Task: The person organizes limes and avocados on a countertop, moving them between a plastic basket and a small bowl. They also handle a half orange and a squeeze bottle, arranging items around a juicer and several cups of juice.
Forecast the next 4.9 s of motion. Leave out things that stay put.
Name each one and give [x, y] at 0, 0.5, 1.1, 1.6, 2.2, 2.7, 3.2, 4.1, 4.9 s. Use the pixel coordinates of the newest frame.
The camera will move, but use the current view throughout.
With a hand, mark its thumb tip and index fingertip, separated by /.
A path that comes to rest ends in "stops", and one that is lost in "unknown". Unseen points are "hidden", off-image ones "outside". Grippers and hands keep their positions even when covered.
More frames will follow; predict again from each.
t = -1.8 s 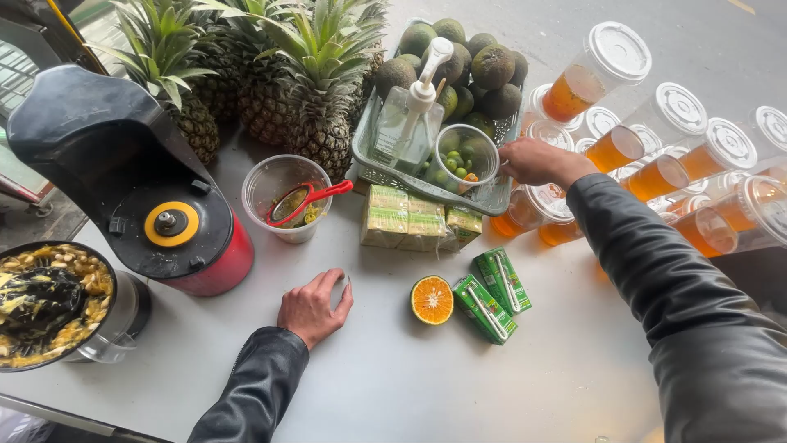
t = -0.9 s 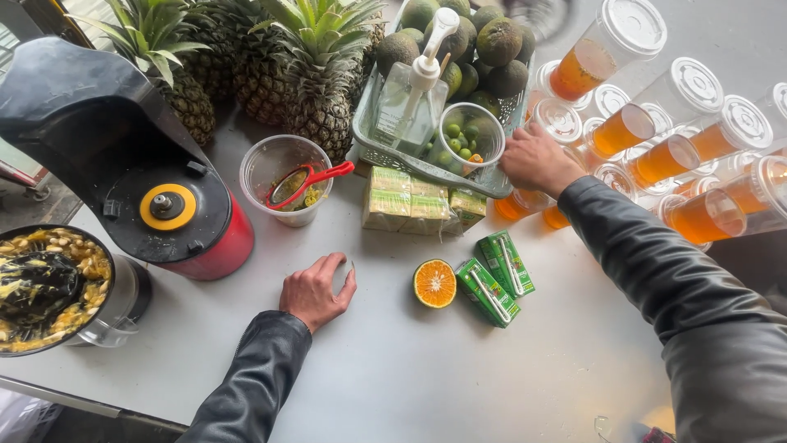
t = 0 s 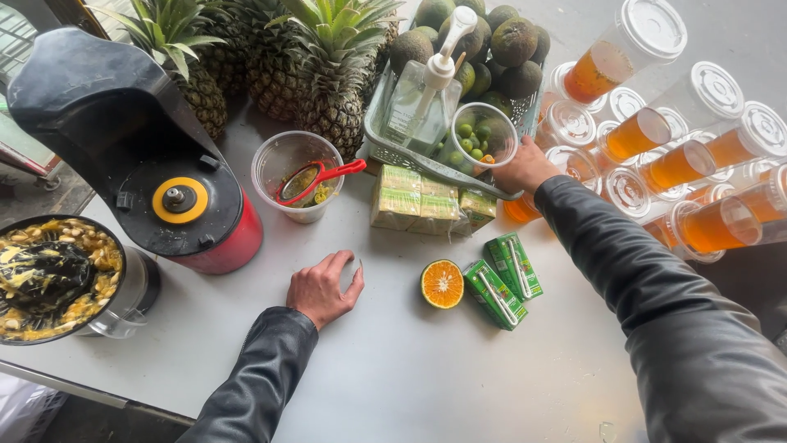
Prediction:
clear plastic cup of small limes: [480, 139] [477, 140] [477, 140] [476, 138] [475, 140] [478, 139] [477, 138] [479, 139] [506, 116]
right hand: [500, 169]/[498, 168] [498, 165]/[495, 168] [504, 169]/[490, 159] [499, 167]/[494, 159] [491, 166]/[499, 163] [496, 166]/[499, 159] [518, 140]/[519, 135] [499, 180]/[490, 173] [546, 129]/[540, 119]

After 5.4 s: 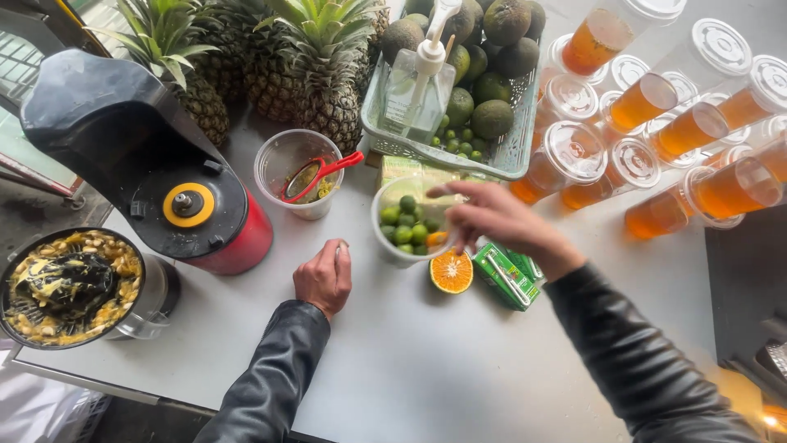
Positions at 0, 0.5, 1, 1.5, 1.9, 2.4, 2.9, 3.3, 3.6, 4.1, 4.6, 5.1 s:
small green lime: hidden hidden hidden hidden [460, 150] [412, 200] [407, 218] stops
left hand: [343, 250]/[344, 249] [349, 250]/[348, 250] [354, 251]/[349, 247] [359, 253]/[350, 248] [356, 253]/[349, 248] [355, 255]/[349, 249] [356, 254]/[350, 249] [355, 254]/[350, 248] [355, 255]/[350, 249] [356, 254]/[350, 248] [360, 255]/[353, 249] [357, 261]/[345, 257]
right hand: [449, 213]/[427, 195] [464, 136]/[463, 134] [456, 137]/[463, 128] [446, 135]/[444, 132] [455, 161]/[449, 150] [414, 193]/[408, 180] [472, 154]/[486, 156] [431, 170]/[425, 163] [462, 117]/[460, 114] [465, 144]/[462, 131] [455, 132]/[453, 125] [461, 127]/[463, 120]

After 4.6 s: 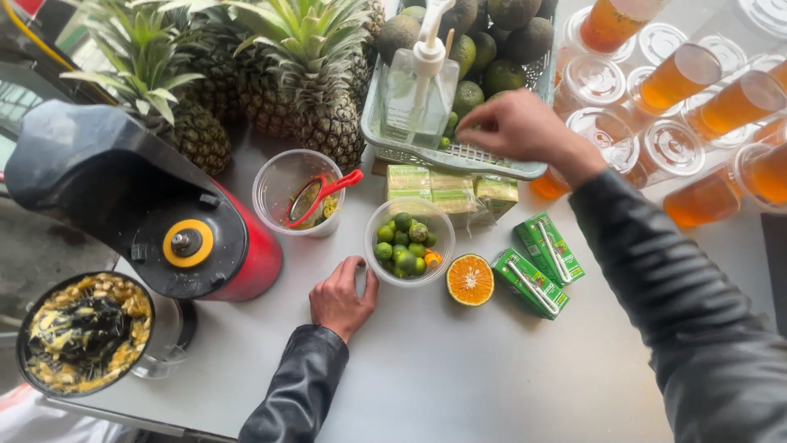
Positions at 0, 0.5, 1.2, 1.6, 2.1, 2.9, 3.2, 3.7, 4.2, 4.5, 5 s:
left hand: [371, 271]/[363, 265] [368, 276]/[356, 272] [370, 278]/[353, 273] [365, 280]/[349, 277] [363, 280]/[343, 287] [359, 286]/[342, 261] [361, 286]/[347, 264] [364, 286]/[344, 270] [363, 286]/[347, 257] stops
right hand: [459, 136]/[457, 128] [469, 125]/[470, 117] [471, 93]/[458, 91] [447, 101]/[457, 97] [475, 126]/[475, 125] [463, 100]/[457, 98] [450, 96]/[450, 96] [443, 114]/[477, 97] [447, 59]/[479, 33] [456, 108]/[480, 95] [457, 118]/[481, 93]

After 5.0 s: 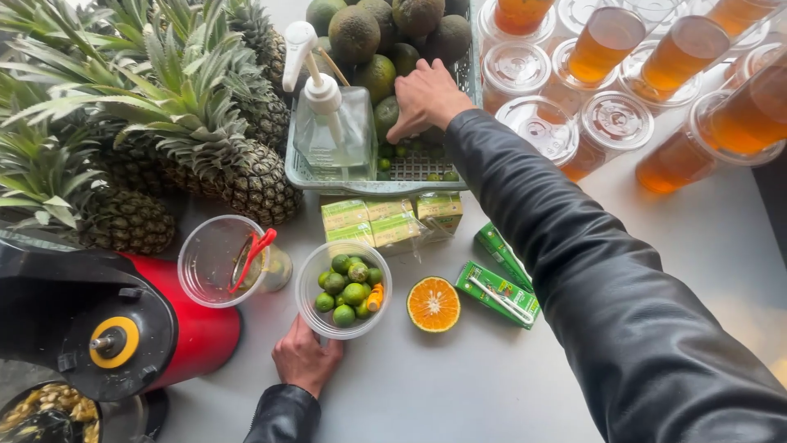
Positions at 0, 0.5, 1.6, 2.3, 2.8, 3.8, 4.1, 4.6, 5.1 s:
clear bottle with white pump: [334, 130] [334, 130] [334, 130] [334, 130] [334, 130] [334, 126] [335, 126] [535, 165] [640, 249]
left hand: [336, 329]/[315, 304] [334, 327]/[318, 325] [336, 328]/[318, 308] [337, 319]/[322, 305] [332, 318]/[319, 306] [324, 319]/[319, 310] [319, 319]/[313, 317] [322, 319]/[317, 316] [331, 315]/[320, 308]
right hand: [389, 139]/[410, 106] [416, 83]/[448, 73] [395, 130]/[392, 138] [356, 187]/[358, 183] [423, 149]/[425, 143] [324, 180]/[327, 100] [316, 155]/[327, 75] [548, 184]/[572, 73] [622, 262]/[719, 217]

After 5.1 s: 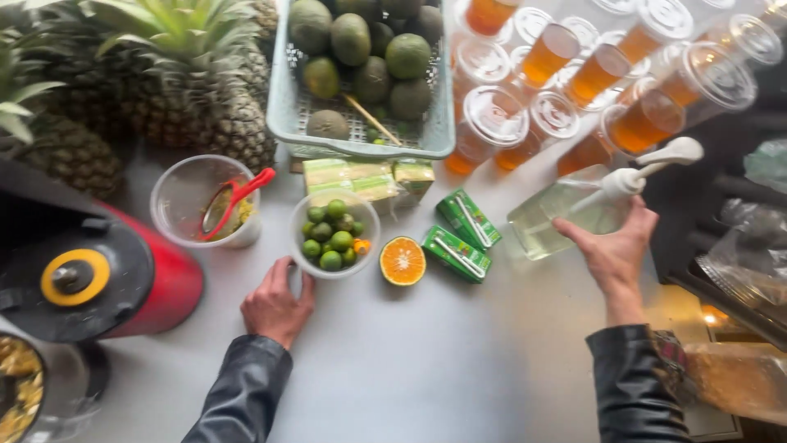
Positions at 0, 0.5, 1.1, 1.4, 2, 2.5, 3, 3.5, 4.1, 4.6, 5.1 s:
left hand: [305, 270]/[293, 263] [305, 271]/[294, 262] [300, 271]/[294, 262] [299, 271]/[292, 262] [300, 272]/[293, 264] [294, 271]/[290, 270] [295, 271]/[287, 271] [289, 238]/[291, 236] [272, 260]/[281, 267] [281, 259]/[285, 260] [280, 260]/[283, 257]
right hand: [560, 220]/[624, 188] [615, 218]/[659, 208] [399, 124]/[391, 122] [408, 132]/[401, 128] [345, 217]/[328, 206] [382, 109]/[364, 104] [378, 111]/[377, 101] [348, 177]/[336, 167] [371, 125]/[369, 115] [352, 133]/[353, 137] [399, 154]/[400, 148]

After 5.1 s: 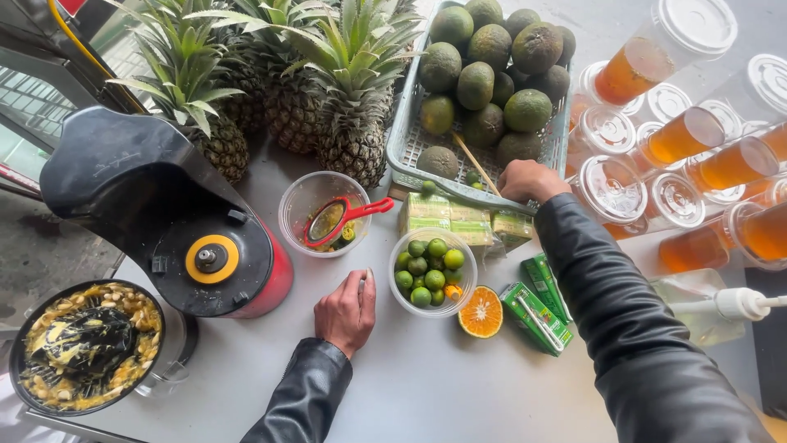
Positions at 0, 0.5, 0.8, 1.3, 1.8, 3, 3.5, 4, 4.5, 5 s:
right hand: [497, 201]/[497, 196] [445, 237]/[430, 231] [396, 195]/[392, 196] [385, 221]/[405, 219] [384, 217]/[399, 211] [504, 164]/[498, 159] [523, 202]/[509, 197] [448, 234]/[428, 220] [473, 182]/[478, 168] [468, 187]/[473, 178]

